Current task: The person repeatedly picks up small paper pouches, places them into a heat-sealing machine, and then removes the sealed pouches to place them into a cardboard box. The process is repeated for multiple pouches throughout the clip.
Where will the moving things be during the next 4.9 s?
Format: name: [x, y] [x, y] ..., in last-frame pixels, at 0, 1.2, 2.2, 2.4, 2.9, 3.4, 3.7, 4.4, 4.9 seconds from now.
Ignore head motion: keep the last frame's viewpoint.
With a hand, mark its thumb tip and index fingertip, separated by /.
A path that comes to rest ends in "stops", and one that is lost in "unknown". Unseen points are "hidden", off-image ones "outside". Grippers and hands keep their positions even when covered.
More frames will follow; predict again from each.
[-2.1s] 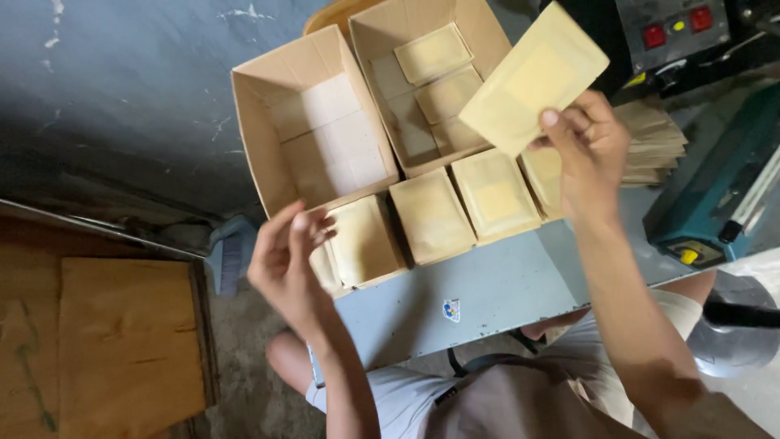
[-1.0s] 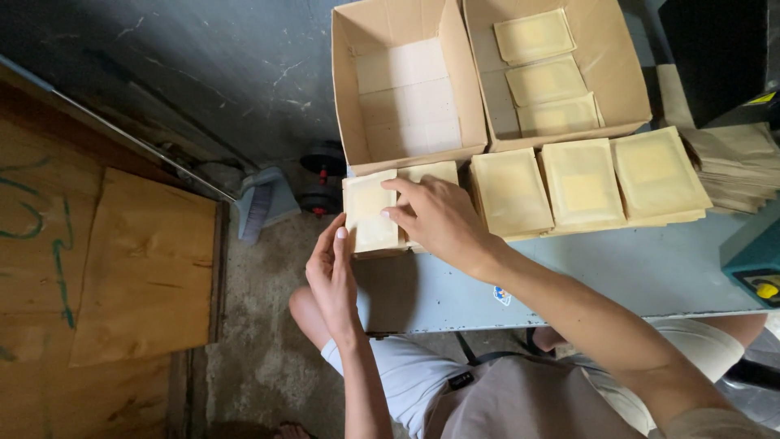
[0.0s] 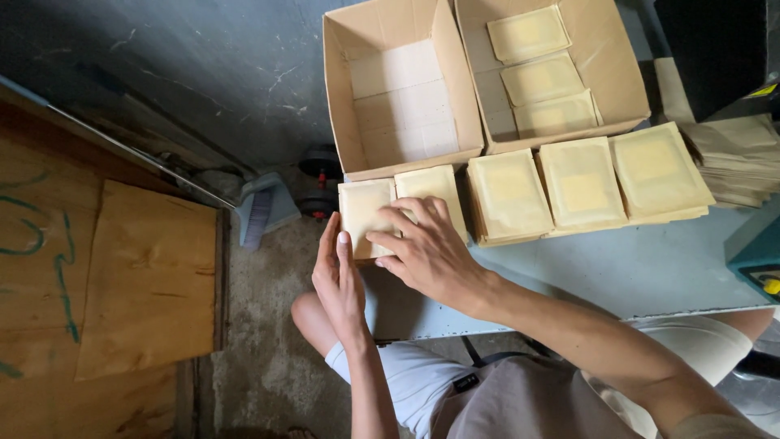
tan paper pouch: [528, 34] [528, 34] [522, 35] [524, 31] outside [537, 82] [541, 118] [657, 164] [762, 183]
left hand: [341, 233]/[334, 213] [468, 176]/[457, 152] [546, 145]/[531, 126] [548, 149]/[533, 126] [552, 149]/[540, 123] [564, 106]/[509, 76] [568, 134]/[553, 121] [720, 176]/[674, 151] outside/[758, 148]
right hand: [379, 259]/[371, 239] [609, 95]/[603, 69] [562, 45]/[538, 22] [561, 29]/[542, 22] outside [583, 55]/[607, 22] [619, 127]/[624, 128] [730, 216]/[761, 175] outside

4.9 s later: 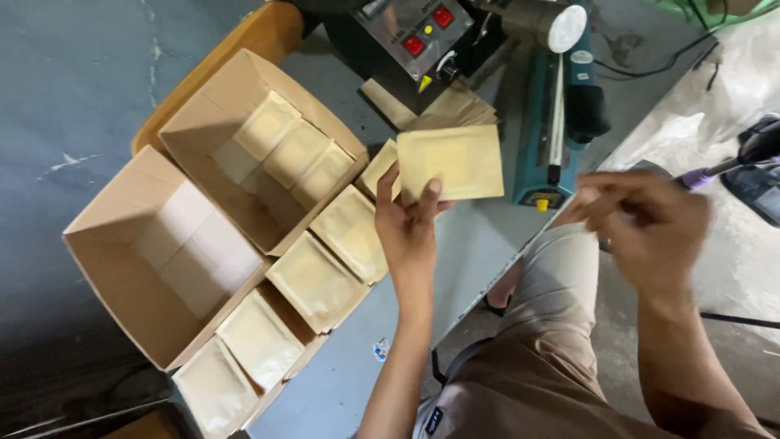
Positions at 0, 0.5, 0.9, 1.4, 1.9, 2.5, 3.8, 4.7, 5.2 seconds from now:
tan paper pouch: [450, 163] [521, 127] [522, 116] [520, 114] [526, 109] [522, 109] [521, 114] [492, 118] [526, 119]
teal heat sealer lever with black handle: [584, 85] [582, 79] [578, 86] [569, 98] [569, 101] [567, 98] [569, 98] [591, 77] [588, 78]
left hand: [434, 180]/[407, 161] [504, 135]/[492, 115] [508, 128]/[494, 104] [511, 120]/[482, 98] [515, 113]/[479, 83] [505, 128]/[483, 88] [501, 146]/[519, 110] [465, 96]/[463, 103] [517, 120]/[494, 96]
right hand: [587, 188]/[585, 182] [594, 118]/[596, 96] [585, 137]/[578, 128] [570, 151]/[566, 148] [561, 157]/[561, 152] [562, 153]/[563, 148] [567, 154]/[565, 145] [611, 119]/[607, 109] [603, 118]/[603, 110]

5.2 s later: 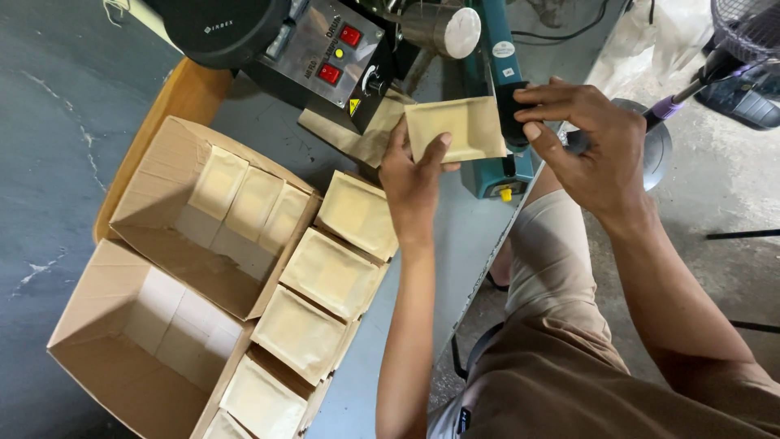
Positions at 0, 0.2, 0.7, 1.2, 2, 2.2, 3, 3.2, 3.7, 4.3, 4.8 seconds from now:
tan paper pouch: [455, 130] [458, 129] [451, 124] [451, 124] [452, 123] [451, 123] [451, 125] [452, 125] [426, 134] [301, 261] [241, 313]
teal heat sealer lever with black handle: [507, 71] [507, 73] [499, 90] [498, 93] [499, 93] [498, 93] [499, 93] [499, 94] [504, 71] [499, 105] [499, 105]
left hand: [445, 134]/[419, 111] [450, 133]/[415, 108] [451, 129]/[403, 97] [446, 128]/[406, 98] [456, 128]/[409, 95] [456, 128]/[409, 96] [454, 130]/[408, 95] [452, 138]/[408, 95] [412, 156]/[361, 118] [291, 311]/[248, 291] [184, 341]/[218, 335]
right hand: [523, 122]/[522, 111] [522, 127]/[518, 116] [506, 151]/[505, 139] [503, 158]/[505, 153] [506, 158]/[506, 151] [504, 158]/[504, 152] [505, 159]/[506, 152] [504, 160]/[505, 152] [536, 111]/[522, 104] [359, 240]/[363, 241] [220, 239]/[265, 255]

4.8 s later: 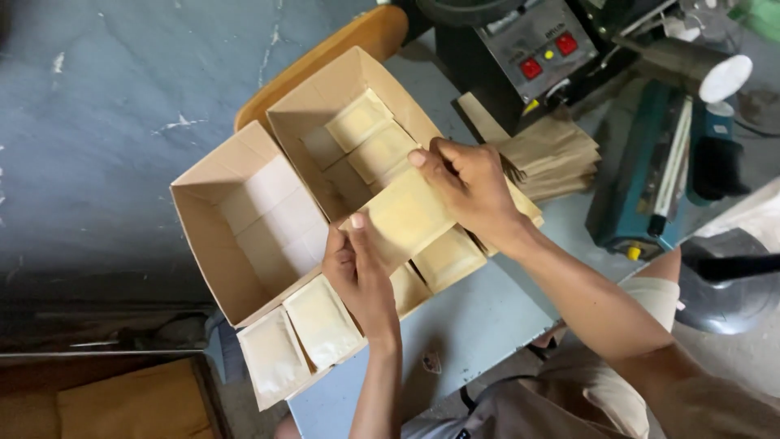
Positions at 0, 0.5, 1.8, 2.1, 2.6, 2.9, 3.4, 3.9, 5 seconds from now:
tan paper pouch: [400, 218] [357, 229] [401, 229] [397, 259] [375, 253] [350, 252] [398, 247] [375, 223] [378, 223]
left hand: [351, 215]/[373, 226] [297, 253]/[329, 253] [388, 236]/[378, 234] [377, 238]/[374, 252] [319, 244]/[346, 257] [289, 252]/[317, 265] [349, 234]/[367, 244] [350, 234]/[347, 247] [354, 229]/[336, 207]
right hand: [417, 149]/[438, 182] [398, 211]/[419, 224] [411, 196]/[430, 209] [388, 231]/[400, 231] [393, 229]/[403, 245] [387, 250]/[399, 261] [391, 217]/[412, 228] [412, 197]/[430, 207] [385, 224]/[395, 213]

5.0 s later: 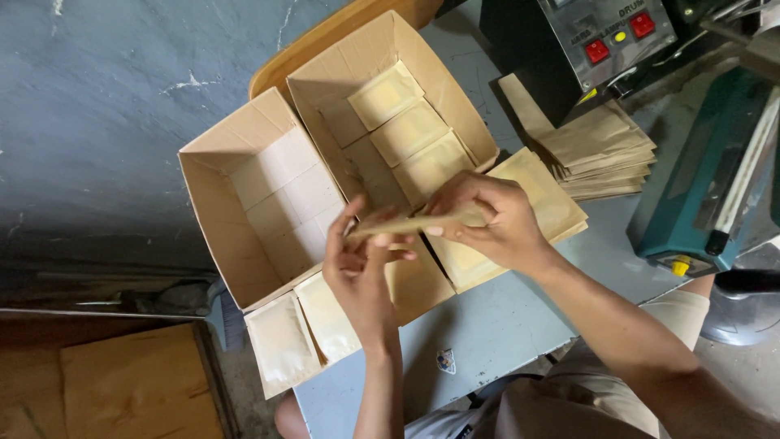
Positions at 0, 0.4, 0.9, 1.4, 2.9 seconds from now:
tan paper pouch: [414, 224] [409, 227] [427, 230] [455, 248] [401, 184]
left hand: [387, 229]/[366, 201] [372, 238]/[386, 236] [391, 228]/[408, 248] [425, 233]/[423, 260] [410, 229]/[410, 227]
right hand: [422, 227]/[434, 215] [458, 189]/[435, 216] [444, 212]/[444, 199] [441, 215]/[456, 221] [432, 229]/[434, 209]

